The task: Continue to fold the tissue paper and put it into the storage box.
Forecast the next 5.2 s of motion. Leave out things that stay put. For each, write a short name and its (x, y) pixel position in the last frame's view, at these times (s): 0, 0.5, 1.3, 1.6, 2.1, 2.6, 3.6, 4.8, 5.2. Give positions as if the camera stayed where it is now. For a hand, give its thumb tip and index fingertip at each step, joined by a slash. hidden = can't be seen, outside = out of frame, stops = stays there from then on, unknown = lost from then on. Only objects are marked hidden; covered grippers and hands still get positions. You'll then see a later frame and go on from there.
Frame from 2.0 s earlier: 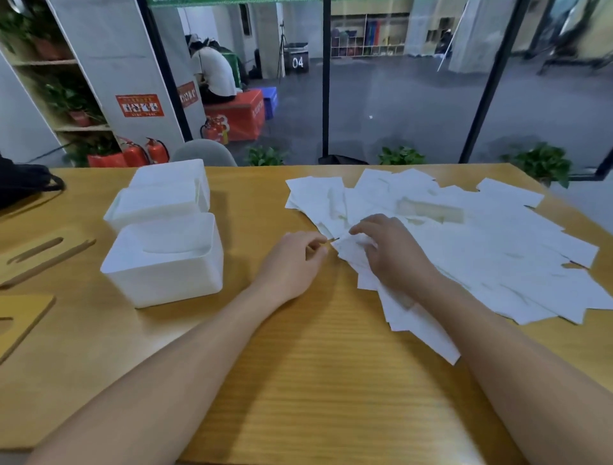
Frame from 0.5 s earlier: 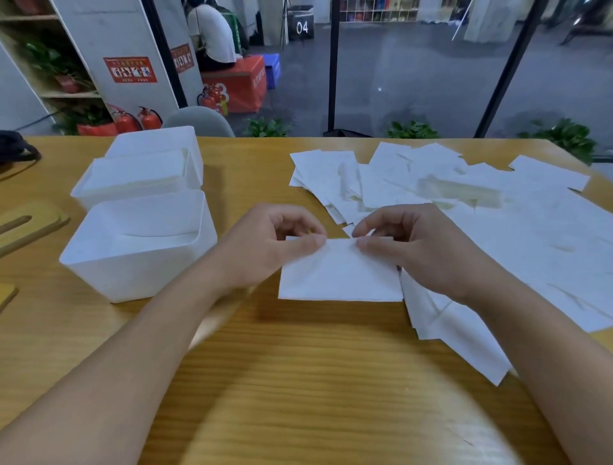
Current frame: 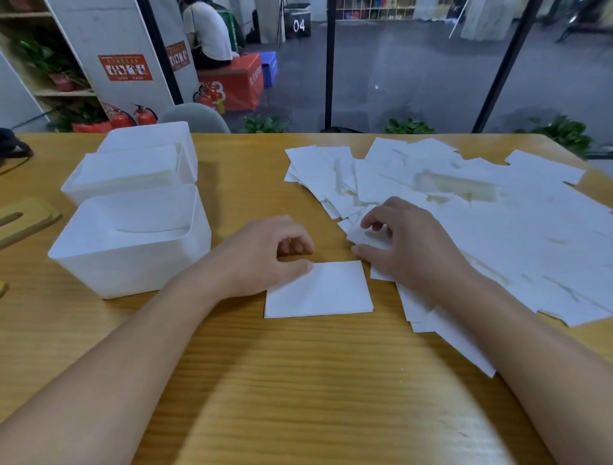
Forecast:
white tissue: hidden hidden (327, 240) (323, 255) (314, 293) (313, 298) (313, 298) hidden hidden
white tissue: hidden hidden hidden hidden hidden hidden (319, 246) (324, 291) (321, 288)
left hand: (312, 265)/(313, 256) (316, 250)/(320, 251) (312, 222)/(321, 221) (298, 216)/(301, 227) (295, 252)/(289, 257) (303, 266)/(289, 254) (311, 229)/(304, 215) (306, 266)/(293, 267) (308, 262)/(300, 266)
right hand: (355, 248)/(364, 232) (358, 230)/(362, 240) (358, 220)/(347, 193) (360, 218)/(357, 224) (343, 256)/(348, 261) (346, 246)/(350, 248) (334, 233)/(334, 212) (346, 261)/(349, 255) (342, 242)/(347, 242)

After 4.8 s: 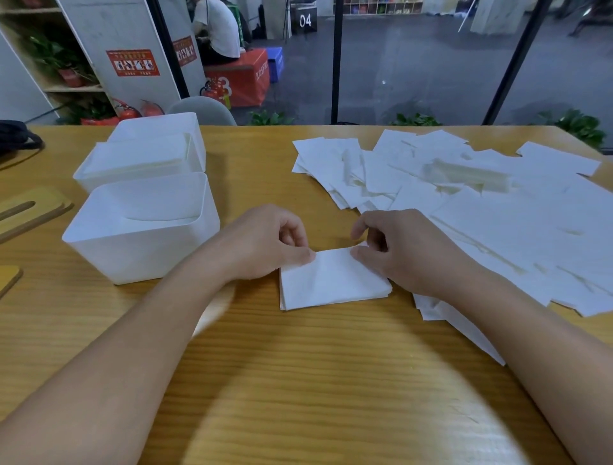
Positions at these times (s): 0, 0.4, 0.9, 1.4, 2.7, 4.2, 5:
white tissue: hidden hidden (345, 201) (310, 224) (331, 271) (317, 280) hidden
white tissue: hidden hidden hidden hidden hidden (318, 231) (329, 262)
left hand: (315, 254)/(302, 255) (317, 250)/(309, 254) (310, 214)/(319, 206) (306, 205)/(310, 173) (306, 244)/(292, 244) (308, 219)/(314, 199) (309, 237)/(303, 238)
right hand: (356, 249)/(358, 244) (351, 231)/(356, 231) (342, 231)/(343, 215) (332, 238)/(331, 246) (361, 243)/(364, 233) (325, 262)/(317, 249) (361, 239)/(357, 222)

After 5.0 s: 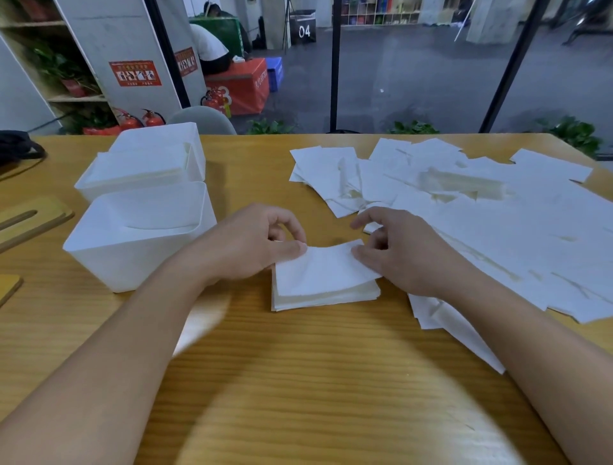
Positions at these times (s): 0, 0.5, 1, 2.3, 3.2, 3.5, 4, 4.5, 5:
white tissue: hidden hidden hidden (347, 216) (348, 216) (339, 236) (324, 273) stops
left hand: (306, 244)/(300, 246) (305, 252)/(295, 252) (311, 245)/(306, 246) (317, 218)/(322, 204) (323, 215)/(306, 176) (303, 210)/(303, 220) (294, 249)/(296, 249) (304, 233)/(298, 232) (299, 210)/(300, 205)
right hand: (357, 246)/(354, 230) (339, 244)/(338, 229) (325, 237)/(336, 234) (382, 192)/(372, 190) (391, 188)/(383, 188) (368, 206)/(371, 190) (347, 246)/(347, 224) (361, 236)/(355, 226) (366, 224)/(359, 226)

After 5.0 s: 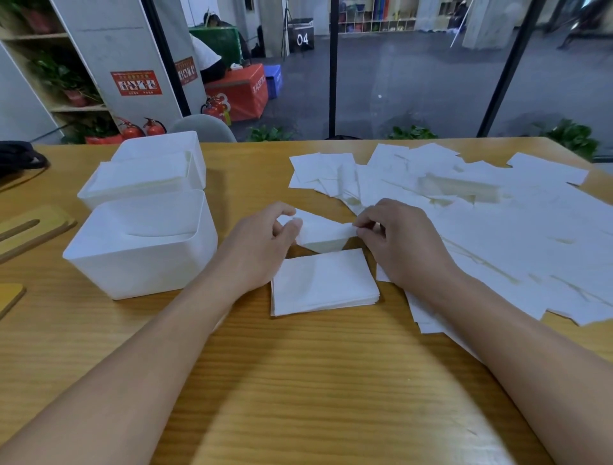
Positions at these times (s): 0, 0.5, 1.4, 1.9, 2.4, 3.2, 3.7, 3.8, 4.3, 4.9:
white tissue: (323, 233) (319, 235) (324, 277) (323, 282) (323, 282) (323, 282) hidden hidden hidden hidden
white tissue: (290, 224) (290, 224) (290, 224) (313, 230) (306, 225) (327, 235) (323, 277) stops
left hand: (298, 216)/(299, 212) (305, 216)/(309, 192) (299, 253)/(300, 249) (289, 230)/(296, 227) (295, 223)/(278, 179) (299, 211)/(298, 225) (301, 256)/(305, 242) (302, 257)/(300, 244) (313, 247)/(309, 249) (303, 219)/(315, 210)
right hand: (365, 229)/(358, 231) (345, 229)/(348, 193) (348, 258)/(349, 239) (343, 238)/(353, 260) (345, 232)/(332, 222) (367, 206)/(362, 213) (348, 256)/(347, 240) (349, 255)/(350, 238) (345, 225)/(358, 207) (337, 226)/(343, 210)

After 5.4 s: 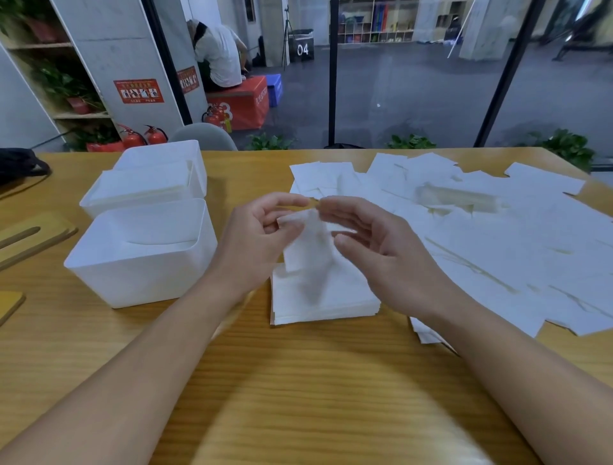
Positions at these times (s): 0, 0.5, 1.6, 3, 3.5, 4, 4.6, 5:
white tissue: (311, 244) (323, 255) (324, 287) (324, 287) hidden hidden hidden hidden
white tissue: hidden hidden hidden (326, 236) (326, 272) (325, 284) stops
left hand: (300, 223)/(307, 204) (297, 217)/(308, 212) (313, 263)/(312, 266) (296, 222)/(300, 212) (302, 242)/(303, 247) (302, 263)/(300, 262) (310, 262)/(308, 269) (314, 259)/(317, 261)
right hand: (339, 240)/(326, 207) (357, 223)/(358, 208) (345, 234)/(361, 229) (357, 227)/(353, 206) (354, 247)/(355, 241) (354, 255)/(357, 250) (360, 247)/(363, 228) (356, 243)/(357, 217)

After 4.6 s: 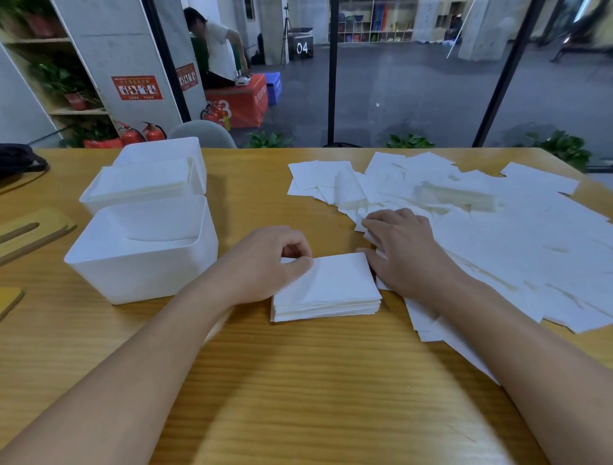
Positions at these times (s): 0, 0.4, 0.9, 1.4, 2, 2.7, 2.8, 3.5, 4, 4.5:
white tissue: (327, 280) (327, 280) (326, 288) (326, 291) (327, 293) (327, 293) (327, 293) (327, 293) hidden hidden
white tissue: hidden hidden hidden (375, 240) (376, 234) (374, 236) (375, 229) (326, 246) (327, 290) hidden
left hand: (311, 260)/(308, 267) (314, 256)/(318, 258) (317, 266)/(326, 268) (320, 267)/(328, 270) (323, 267)/(331, 269) (323, 263)/(330, 262) (317, 234)/(329, 228) (302, 222)/(311, 214) (314, 266)/(317, 255) (314, 291)/(308, 257)
right hand: (361, 245)/(363, 226) (356, 241)/(357, 215) (385, 229)/(376, 226) (381, 223)/(383, 231) (363, 238)/(376, 236) (378, 221)/(374, 233) (363, 218)/(361, 225) (356, 222)/(350, 210) (354, 268)/(353, 265) (338, 299)/(347, 284)

